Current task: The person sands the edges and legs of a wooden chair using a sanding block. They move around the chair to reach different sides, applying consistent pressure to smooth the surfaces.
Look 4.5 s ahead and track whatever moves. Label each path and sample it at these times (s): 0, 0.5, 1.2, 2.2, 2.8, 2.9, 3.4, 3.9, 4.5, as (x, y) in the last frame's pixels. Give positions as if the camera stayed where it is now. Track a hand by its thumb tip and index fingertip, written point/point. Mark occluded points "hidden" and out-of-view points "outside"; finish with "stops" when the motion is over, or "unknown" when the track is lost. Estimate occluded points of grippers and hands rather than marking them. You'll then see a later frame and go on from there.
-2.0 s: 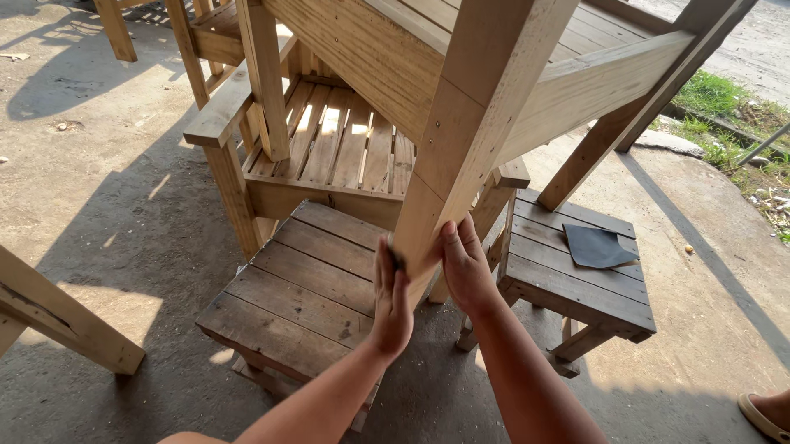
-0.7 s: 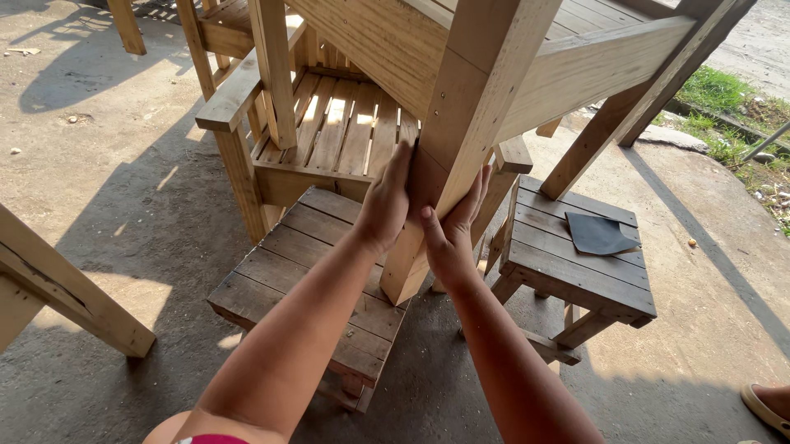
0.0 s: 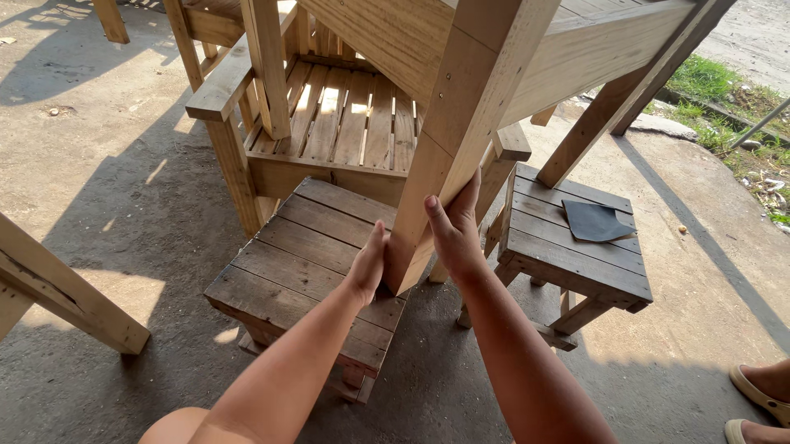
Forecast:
small dark folded sandpaper: hidden hidden (377, 263) (375, 273) (391, 237) (394, 230) (408, 198) (416, 174) (395, 223)
left hand: (389, 198)/(419, 205) (394, 192)/(426, 216) (382, 269)/(403, 247) (379, 234)/(405, 234) (383, 218)/(410, 238) (393, 186)/(425, 208) (394, 171)/(424, 179) (392, 146)/(433, 152) (379, 181)/(421, 187)
right hand: (429, 196)/(473, 157) (424, 201)/(472, 159) (392, 241)/(433, 219) (396, 243)/(439, 221) (398, 240)/(454, 203) (401, 240)/(455, 204) (424, 235)/(467, 200) (418, 232)/(466, 196) (415, 229)/(470, 195)

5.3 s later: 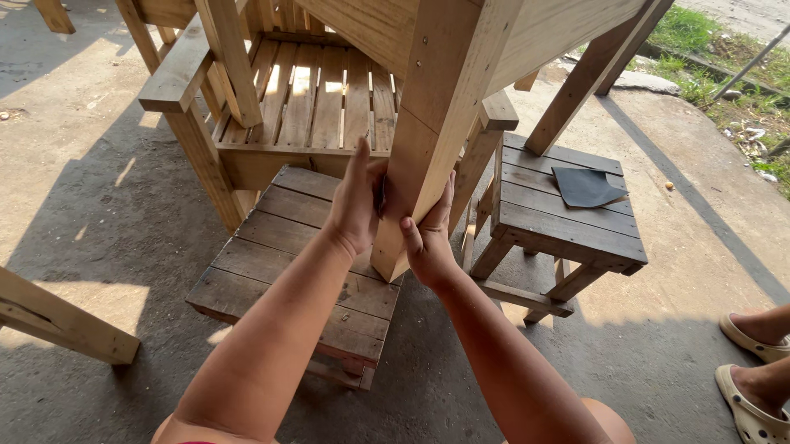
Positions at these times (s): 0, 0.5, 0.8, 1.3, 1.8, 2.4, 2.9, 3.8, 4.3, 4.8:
small dark folded sandpaper: (380, 192) (383, 187) (375, 240) (367, 231) (368, 248) (400, 185) (416, 161) (383, 226) (394, 210) (461, 256)
left hand: (360, 154)/(416, 177) (356, 153)/(405, 160) (363, 207)/(398, 212) (405, 237)/(365, 223) (410, 246)/(364, 233) (453, 237)/(428, 181) (460, 212)/(453, 163) (438, 265)/(431, 213) (417, 239)/(413, 198) (452, 257)/(456, 239)
right hand: (398, 210)/(453, 164) (399, 212)/(452, 168) (400, 210)/(451, 168) (432, 203)/(423, 183) (450, 193)/(408, 190) (453, 185)/(409, 180) (454, 181)/(404, 183) (460, 180)/(402, 186) (463, 197)/(409, 190) (490, 274)/(473, 237)

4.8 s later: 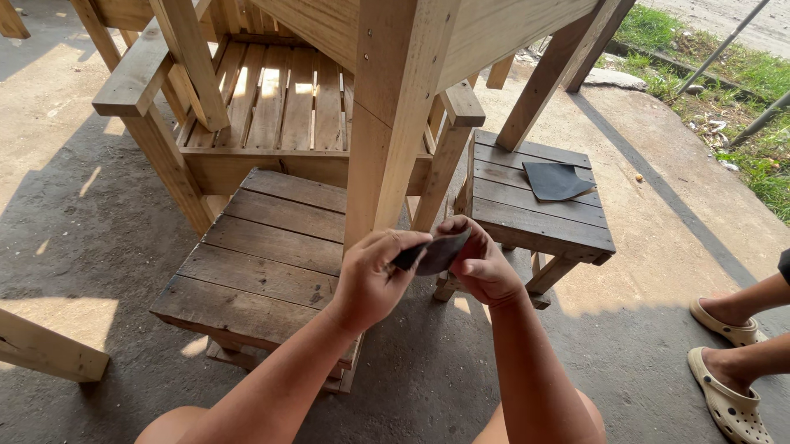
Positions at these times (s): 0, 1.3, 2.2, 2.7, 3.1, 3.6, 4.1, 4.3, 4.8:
small dark folded sandpaper: (432, 253) (390, 221) (409, 213) (418, 130) (428, 115) (423, 114) (412, 163) (411, 138) (398, 156)
left hand: (423, 255)/(426, 236) (313, 135)/(323, 116) (315, 139)/(326, 114) (319, 138)/(330, 116) (320, 136)/(349, 128) (320, 134)/(338, 115) (336, 143)/(326, 99) (379, 157)/(323, 103) (373, 161)/(334, 110)
right hand: (461, 269)/(444, 234) (379, 194)/(362, 200) (417, 181)/(385, 177) (418, 127)/(379, 144) (427, 119)/(383, 130) (424, 117)/(384, 131) (428, 142)/(389, 137) (412, 144)/(392, 135) (401, 170)/(380, 169)

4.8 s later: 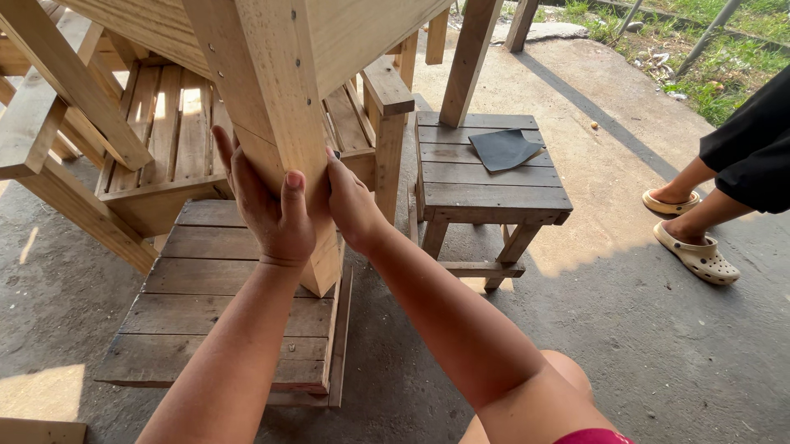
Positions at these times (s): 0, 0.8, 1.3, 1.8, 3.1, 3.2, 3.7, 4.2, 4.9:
small dark folded sandpaper: (334, 155) (347, 179) (347, 184) (352, 225) (347, 258) (350, 265) (354, 270) (348, 266) (355, 257)
left hand: (292, 170)/(245, 123) (296, 169)/(249, 130) (299, 173)/(244, 128) (300, 177)/(245, 129) (307, 202)/(251, 157) (305, 202)/(249, 157) (307, 204)/(253, 159) stops
right hand: (339, 170)/(320, 173) (342, 196)/(325, 176) (344, 190)/(323, 187) (352, 208)/(330, 220) (345, 226)/(321, 230) (351, 254)/(334, 256) (348, 242)/(328, 247) (339, 245)/(322, 252) (355, 232)/(338, 233)

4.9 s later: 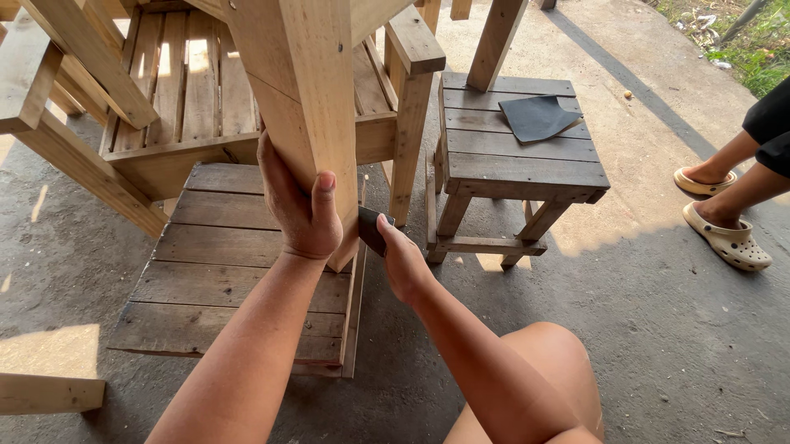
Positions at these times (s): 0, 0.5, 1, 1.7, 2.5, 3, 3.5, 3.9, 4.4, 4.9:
small dark folded sandpaper: (372, 229) (369, 202) (380, 101) (358, 216) (363, 233) (370, 200) (357, 205) (357, 203) (354, 231) (360, 227)
left hand: (325, 175)/(268, 124) (328, 174)/(268, 118) (302, 168)/(286, 124) (291, 170)/(320, 162) (295, 175)/(323, 166) (293, 177)/(318, 165) (293, 176)/(319, 162) (295, 176)/(321, 162) (293, 180)/(319, 168) (304, 184)/(327, 170)
right hand: (373, 203)/(354, 203) (374, 178)/(349, 176) (394, 129)/(369, 101) (314, 263)/(337, 215) (292, 285)/(367, 219) (279, 256)/(376, 201) (288, 248)/(384, 196) (283, 247)/(384, 181) (258, 312)/(344, 236) (287, 253)/(388, 206)

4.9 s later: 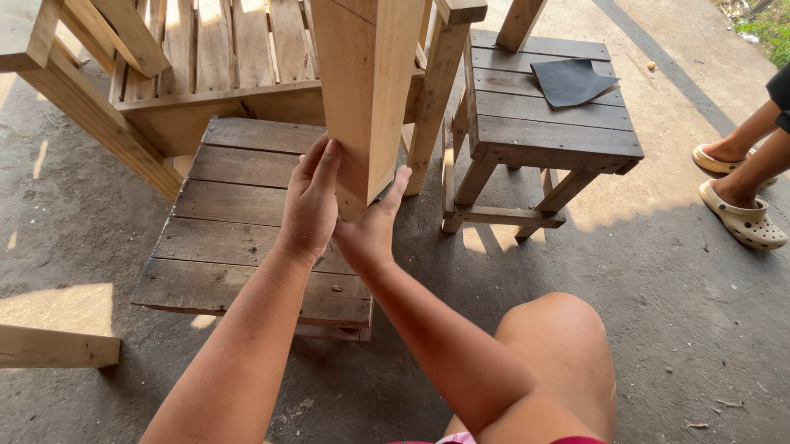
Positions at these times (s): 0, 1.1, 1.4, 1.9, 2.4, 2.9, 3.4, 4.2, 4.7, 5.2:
small dark folded sandpaper: (384, 192) (388, 202) (371, 214) (398, 134) (387, 60) (414, 28) (397, 29) (385, 129) (380, 155) (388, 168)
left hand: (331, 143)/(353, 131) (329, 141)/(351, 129) (328, 140)/(350, 126) (314, 88)/(357, 94) (309, 86)/(363, 89) (313, 97)/(357, 97) (317, 90)/(364, 98) (338, 87)/(365, 101) (335, 90)/(369, 99) (333, 104)/(369, 101)
right hand: (310, 216)/(412, 172) (382, 188)/(404, 172) (370, 197)/(391, 186) (365, 170)/(401, 129) (349, 142)/(368, 80) (371, 122)/(410, 57) (353, 140)/(365, 84) (335, 176)/(338, 126) (336, 195)/(332, 146) (370, 233)/(378, 165)

